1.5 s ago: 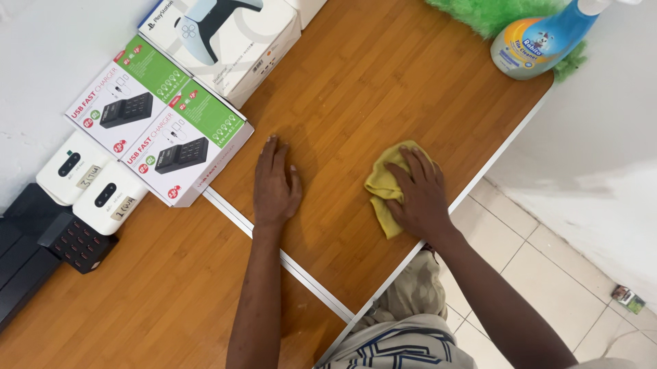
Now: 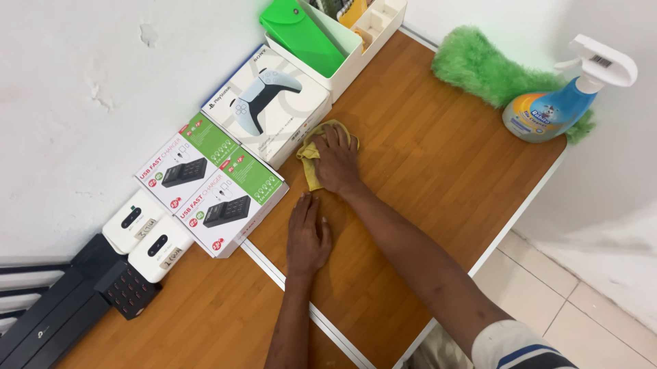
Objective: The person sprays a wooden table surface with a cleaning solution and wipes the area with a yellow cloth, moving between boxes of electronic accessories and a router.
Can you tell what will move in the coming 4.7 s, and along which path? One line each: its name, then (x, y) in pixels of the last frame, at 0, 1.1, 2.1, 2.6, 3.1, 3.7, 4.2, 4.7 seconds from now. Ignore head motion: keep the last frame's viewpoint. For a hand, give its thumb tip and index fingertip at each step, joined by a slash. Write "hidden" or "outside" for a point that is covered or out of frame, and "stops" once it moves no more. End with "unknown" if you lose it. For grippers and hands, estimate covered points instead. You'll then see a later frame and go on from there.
yellow cloth: (324, 153) (385, 189) (445, 213) (400, 169) (360, 138) (342, 129) (379, 151) (449, 185)
left hand: (323, 220)/(315, 198) (331, 222)/(327, 204) (384, 213)/(381, 193) (384, 205)/(380, 181) (377, 195)/(368, 169) (379, 197)/(374, 177) (383, 205)/(385, 198) (341, 177)/(361, 183)
right hand: (313, 160)/(314, 139) (378, 201)/(380, 176) (435, 225)/(437, 198) (391, 184)/(392, 159) (353, 156)/(352, 131) (336, 139)/(336, 115) (373, 167)/(372, 142) (442, 200)/(444, 173)

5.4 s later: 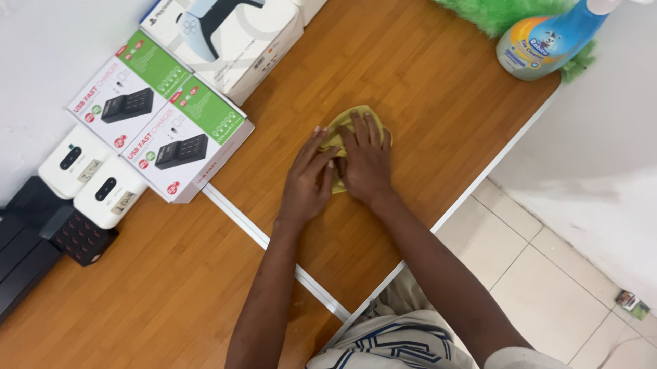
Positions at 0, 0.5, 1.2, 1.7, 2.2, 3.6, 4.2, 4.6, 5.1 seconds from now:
yellow cloth: (351, 138) (321, 168) (322, 204) (326, 210) (395, 196) (524, 110) (534, 92) (520, 97) (486, 124)
left hand: (332, 162)/(339, 148) (308, 177)/(310, 147) (310, 224)/(311, 197) (316, 231)/(317, 201) (378, 212)/(396, 182) (506, 134)/(526, 98) (514, 117)/(533, 81) (512, 121)/(518, 91) (475, 148)/(484, 116)
right hand: (336, 156)/(341, 126) (309, 190)/(316, 144) (322, 238)/(322, 195) (327, 242)/(327, 199) (390, 226)/(405, 183) (518, 134)/(534, 100) (528, 113)/(542, 82) (513, 121)/(529, 90) (482, 151)/(498, 116)

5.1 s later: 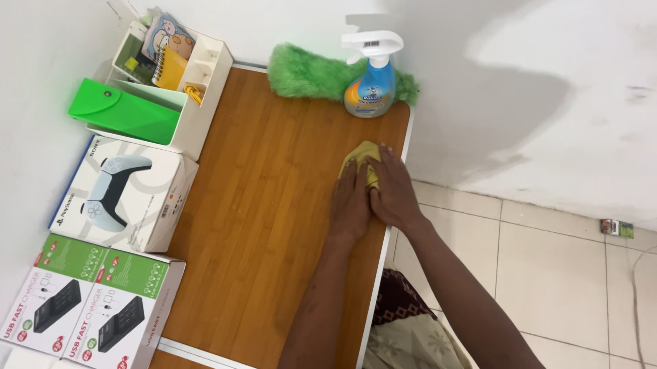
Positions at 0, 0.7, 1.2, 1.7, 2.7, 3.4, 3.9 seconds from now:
yellow cloth: (366, 166) (336, 185) (326, 135) (323, 97) (300, 143) (283, 159) (276, 124)
left hand: (369, 188)/(362, 160) (336, 207)/(331, 184) (327, 156)/(321, 135) (322, 117)/(321, 95) (301, 162)/(297, 141) (286, 180)/(281, 159) (280, 143)/(273, 123)
right hand: (376, 188)/(372, 156) (343, 204)/(342, 179) (336, 152)/(331, 129) (334, 113)/(329, 91) (311, 157)/(304, 137) (295, 174)/(287, 153) (289, 139)/(280, 119)

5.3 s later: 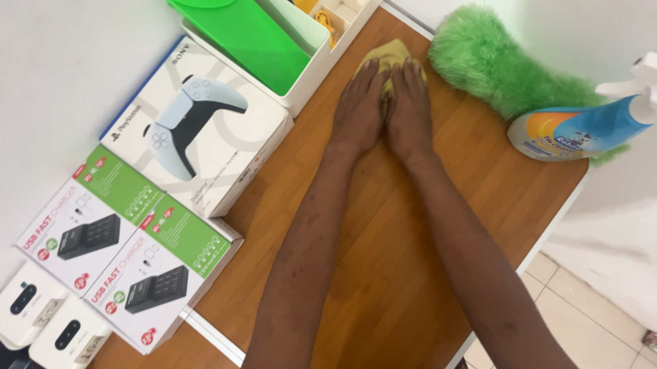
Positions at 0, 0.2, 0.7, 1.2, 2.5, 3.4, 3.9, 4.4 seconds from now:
yellow cloth: (389, 68) (372, 92) (356, 123) (358, 92) (369, 48) (293, 162) (277, 213) (290, 248)
left hand: (381, 95)/(384, 68) (367, 118)/(366, 91) (345, 154)/(349, 117) (346, 113)/(354, 90) (357, 81)/(361, 48) (294, 194)/(288, 163) (280, 238)/(271, 208) (291, 276)/(283, 246)
right hand: (393, 92)/(397, 64) (373, 118)/(380, 89) (349, 154)/(364, 119) (354, 130)/(367, 91) (365, 79)/(373, 44) (300, 194)/(299, 157) (291, 242)/(281, 205) (301, 274)/(295, 239)

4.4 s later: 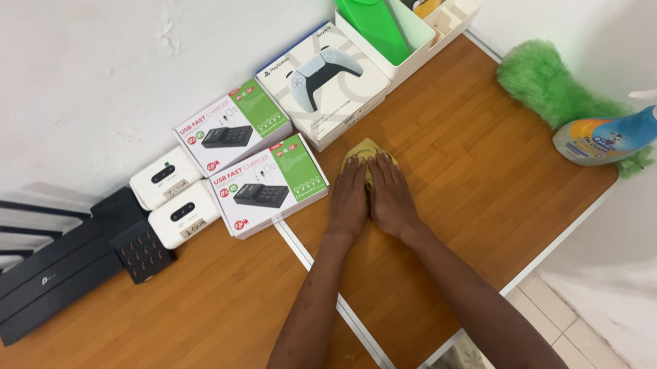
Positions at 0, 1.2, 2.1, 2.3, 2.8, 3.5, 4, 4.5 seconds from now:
yellow cloth: (368, 164) (328, 196) (305, 223) (287, 244) (264, 251) (272, 246) (326, 234) (366, 166)
left hand: (363, 186)/(362, 163) (324, 224)/(319, 194) (301, 256)/(295, 223) (286, 273)/(275, 243) (267, 274)/(250, 243) (278, 269)/(261, 241) (326, 258)/(315, 229) (371, 187)/(356, 163)
right hand: (371, 185)/(373, 159) (325, 223)/(330, 193) (312, 249)/(308, 218) (300, 265)/(289, 236) (275, 272)/(265, 240) (287, 264)/(273, 234) (336, 253)/(330, 223) (375, 187)/(372, 159)

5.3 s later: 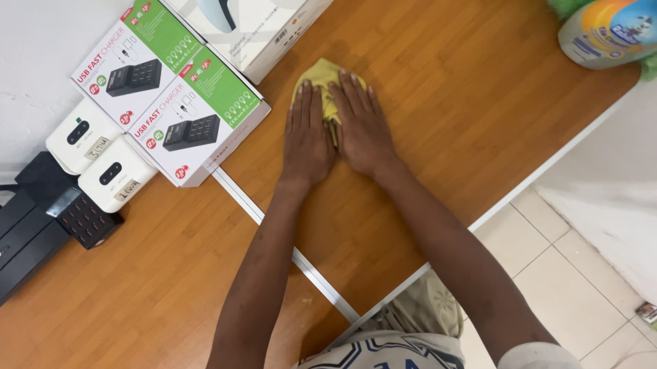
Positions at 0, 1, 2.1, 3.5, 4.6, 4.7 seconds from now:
yellow cloth: (326, 91) (341, 271) (476, 204) (582, 96) (554, 121) (561, 114)
left hand: (333, 119)/(314, 87) (343, 302)/(331, 267) (454, 237)/(459, 195) (483, 200)/(493, 177) (478, 206)/(483, 176) (480, 206)/(484, 177)
right hand: (335, 120)/(334, 81) (350, 306)/(348, 263) (468, 227)/(481, 198) (581, 103)/(613, 82) (546, 129)/(584, 111) (554, 123)/(592, 105)

